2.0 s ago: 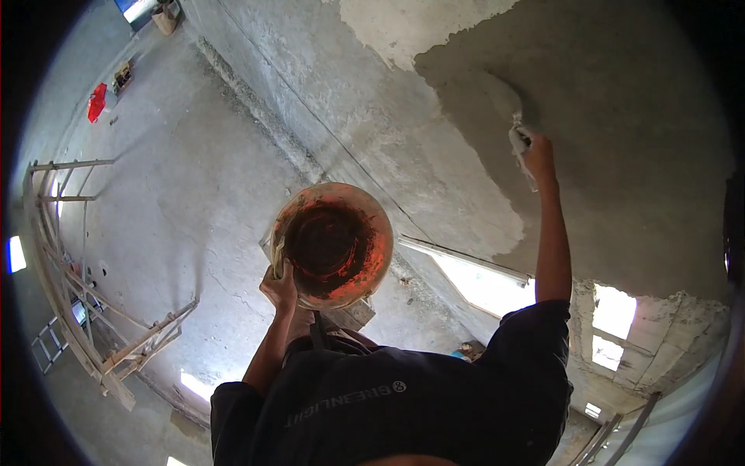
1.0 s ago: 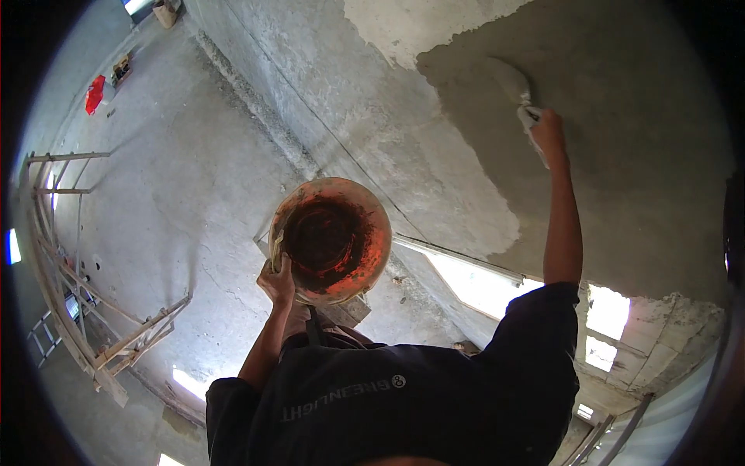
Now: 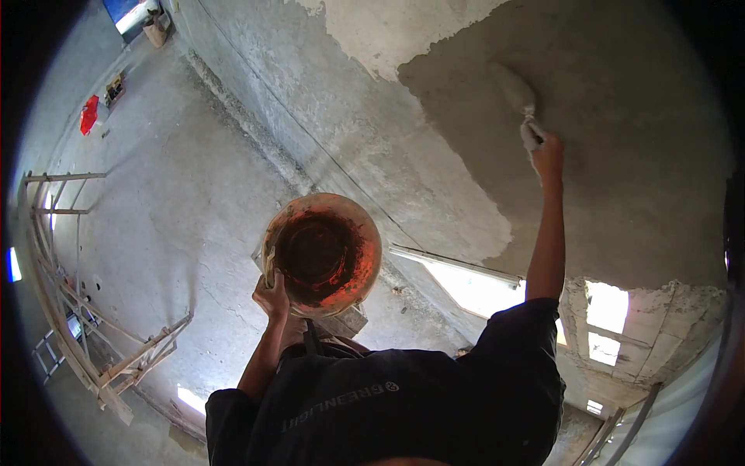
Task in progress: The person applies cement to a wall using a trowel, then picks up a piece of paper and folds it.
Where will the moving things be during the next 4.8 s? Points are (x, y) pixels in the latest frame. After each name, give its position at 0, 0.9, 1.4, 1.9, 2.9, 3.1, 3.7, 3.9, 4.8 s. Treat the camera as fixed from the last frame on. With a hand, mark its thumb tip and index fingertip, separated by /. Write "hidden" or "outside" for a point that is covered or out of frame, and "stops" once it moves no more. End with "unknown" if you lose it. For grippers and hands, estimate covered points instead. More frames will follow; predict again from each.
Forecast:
orange cement bucket: (320, 254) (321, 251) (325, 248) (382, 281) (365, 273) (360, 268) (367, 277) (370, 280) (417, 292)
pointed metal trowel: (524, 110) (563, 137) (349, 285) (362, 305) (369, 300) (358, 284) (391, 310) (386, 313) (397, 312)
left hand: (276, 269)/(275, 274) (278, 267)/(274, 272) (283, 258)/(274, 266) (348, 269)/(328, 270) (329, 271)/(310, 272) (321, 272)/(303, 269) (329, 273)/(318, 263) (335, 274)/(324, 266) (387, 278)/(380, 268)
right hand: (523, 133)/(529, 128) (549, 170)/(558, 157) (362, 315)/(360, 298) (360, 309)/(365, 303) (363, 313)/(369, 310) (351, 326)/(351, 327) (394, 326)/(383, 323) (396, 331)/(381, 330) (397, 329)/(399, 327)

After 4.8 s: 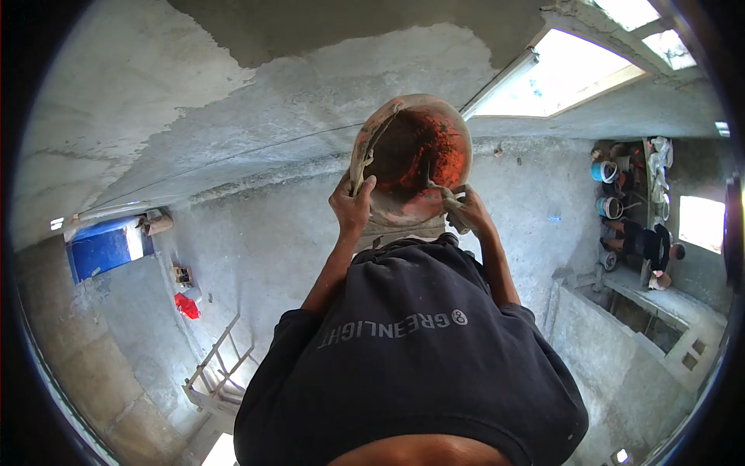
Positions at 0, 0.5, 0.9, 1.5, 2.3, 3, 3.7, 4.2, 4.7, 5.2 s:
orange cement bucket: (411, 160) (399, 182) (381, 187) (379, 182) (382, 182) (396, 149) (391, 198) (388, 197) (390, 208) (387, 208)
pointed metal trowel: (433, 185) (419, 184) (407, 189) (406, 186) (410, 186) (425, 163) (415, 201) (413, 204) (413, 220) (413, 220)
left hand: (371, 178)/(364, 176) (363, 205)/(360, 208) (354, 213)/(352, 219) (355, 209)/(352, 215) (346, 203)/(344, 215) (386, 237)/(345, 234) (390, 245)/(348, 239) stops
right hand: (444, 199)/(450, 194) (435, 195)/(434, 179) (419, 193)/(413, 186) (410, 188)/(430, 159) (421, 178)/(416, 186) (435, 163)/(431, 164) (426, 194)/(427, 198) (420, 196)/(422, 186) (423, 207)/(427, 205) (415, 202)/(411, 198)

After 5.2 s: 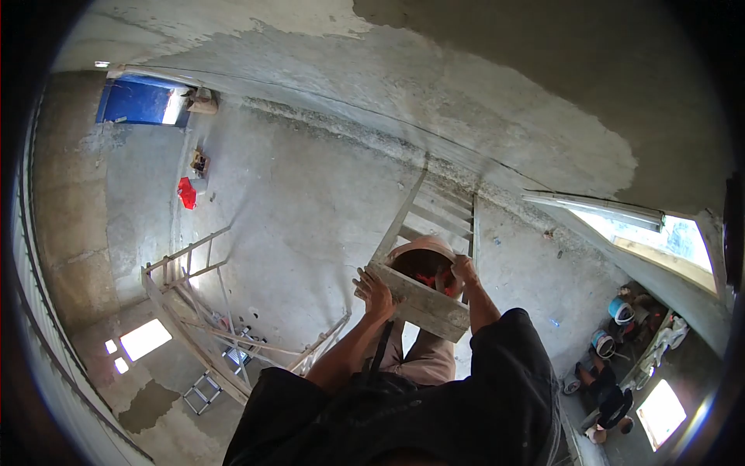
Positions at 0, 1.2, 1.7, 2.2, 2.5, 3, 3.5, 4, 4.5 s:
left hand: (403, 298)/(367, 271) (407, 292)/(369, 264) (411, 284)/(375, 259) unknown
right hand: (452, 264)/(451, 257) (467, 282)/(476, 272) (504, 310)/(510, 308) (544, 268)/(547, 267) (559, 250)/(561, 249) (564, 274)/(564, 275) (548, 316)/(547, 317) (519, 374)/(517, 376) (490, 368)/(496, 367)

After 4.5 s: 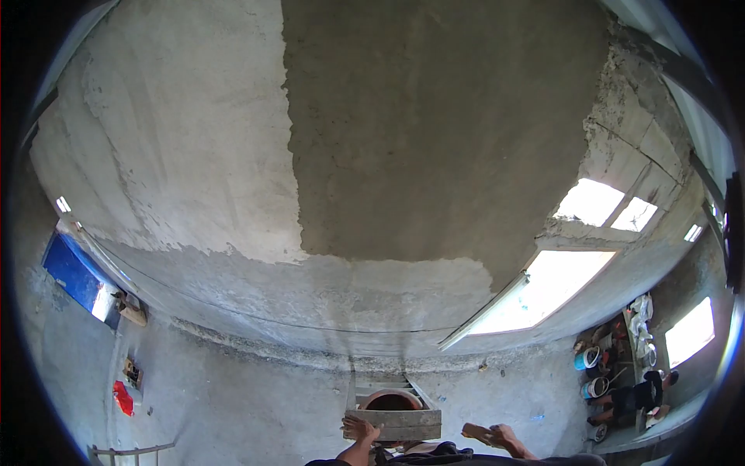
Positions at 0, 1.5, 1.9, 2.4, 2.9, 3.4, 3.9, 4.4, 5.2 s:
piece of brown paper: (480, 433) (459, 411) (443, 405) (402, 416) (401, 393) (403, 389) (399, 402) (376, 414) (366, 423)
left hand: (383, 425)/(345, 416) (384, 429)/(351, 418) (384, 429)/(349, 419) (385, 434)/(350, 421) stops
right hand: (482, 438)/(488, 437) (466, 415)/(470, 413) (449, 409)/(453, 409) (409, 416)/(408, 413) (411, 395)/(407, 391) (409, 386)/(401, 384) (405, 398)/(397, 400) (383, 417)/(377, 417) (376, 424)/(374, 425)

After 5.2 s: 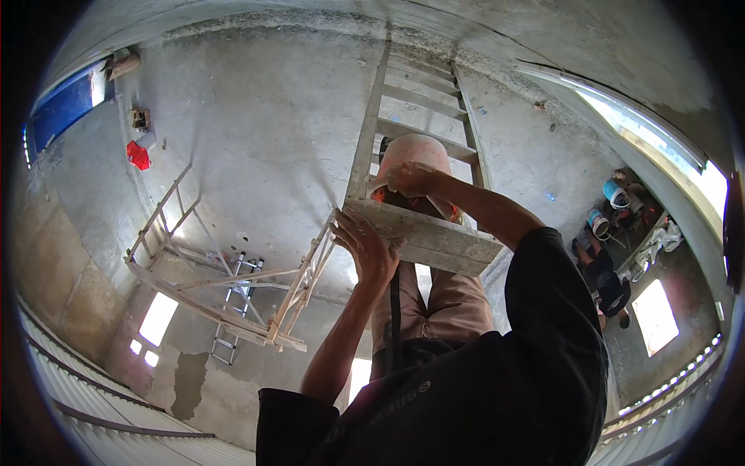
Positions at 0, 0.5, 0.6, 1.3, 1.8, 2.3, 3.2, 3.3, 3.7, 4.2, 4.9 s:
orange cement bucket: (414, 175) (412, 175) (413, 174) (425, 173) (428, 188) (434, 206) (467, 339) stops
piece of brown paper: (380, 183) (379, 181) (379, 175) (431, 135) (439, 147) (448, 165) (509, 231) (510, 228) (520, 235) (539, 280) (533, 298)
left hand: (400, 240)/(349, 212) (402, 241)/(350, 212) (402, 240)/(350, 212) (400, 241)/(347, 212) (399, 241)/(347, 212) (400, 232)/(348, 204) (381, 216)/(341, 177) (376, 218)/(340, 175) (366, 198)/(342, 161) (513, 309)/(524, 263) (511, 339)/(516, 285)
right hand: (396, 189)/(392, 188) (395, 184)/(391, 183) (401, 180)/(397, 180) (445, 134)/(427, 131) (457, 145)/(445, 136) (463, 165)/(450, 156) (514, 239)/(516, 229) (515, 236)/(518, 226) (538, 244)/(540, 227) (526, 300)/(551, 268) (528, 317)/(543, 268)

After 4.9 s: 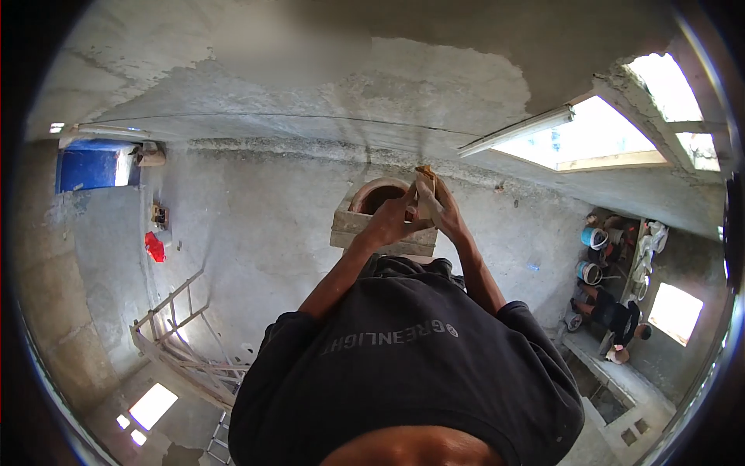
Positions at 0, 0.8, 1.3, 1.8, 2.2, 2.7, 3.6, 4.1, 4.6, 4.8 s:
piece of brown paper: (424, 189) (415, 186) (413, 194) (410, 195) (418, 195) (420, 205) (416, 213) (412, 214) (409, 212) (415, 214)
left hand: (431, 225)/(418, 194) (393, 177)/(405, 178) (402, 183)/(395, 187) (397, 188)/(391, 185) (404, 190)/(399, 186) (412, 201)/(416, 184) (405, 203)/(394, 191) (422, 199)/(415, 187) (401, 177)/(402, 190) (406, 185)/(397, 195)
right hand: (420, 190)/(421, 174) (432, 177)/(421, 173) (428, 179)/(423, 175) (431, 183)/(431, 170) (438, 183)/(440, 170) (444, 188)/(439, 179) (443, 192)/(440, 183) (441, 193)/(441, 188) (439, 194)/(440, 182) (444, 194)/(446, 183)

